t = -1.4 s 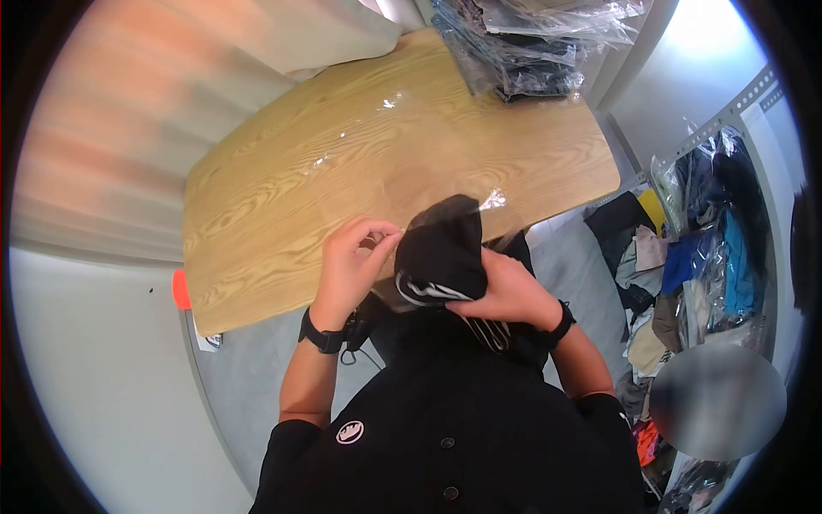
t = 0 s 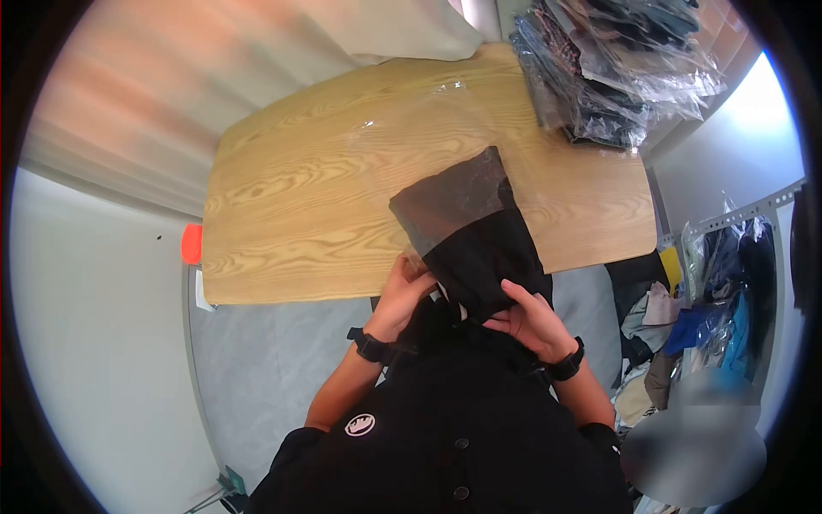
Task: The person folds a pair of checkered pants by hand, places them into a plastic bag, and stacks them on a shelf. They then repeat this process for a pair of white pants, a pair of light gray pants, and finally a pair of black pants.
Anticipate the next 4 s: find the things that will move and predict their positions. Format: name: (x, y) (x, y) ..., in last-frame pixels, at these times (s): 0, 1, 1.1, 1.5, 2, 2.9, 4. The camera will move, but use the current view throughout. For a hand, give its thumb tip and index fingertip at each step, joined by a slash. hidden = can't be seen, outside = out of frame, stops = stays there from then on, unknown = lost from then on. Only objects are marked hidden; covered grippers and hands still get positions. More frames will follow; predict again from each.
folded black pants: (470, 236) (428, 149) stops
left hand: (436, 275)/(427, 252) (332, 322)/(328, 275) (309, 317)/(311, 270) (286, 306)/(302, 271) (286, 307)/(303, 274) (286, 304)/(304, 272) (277, 304)/(299, 266)
right hand: (505, 285)/(488, 280) (551, 288)/(552, 244) (574, 288)/(565, 244) (619, 267)/(581, 230) (615, 264)/(580, 229) unknown

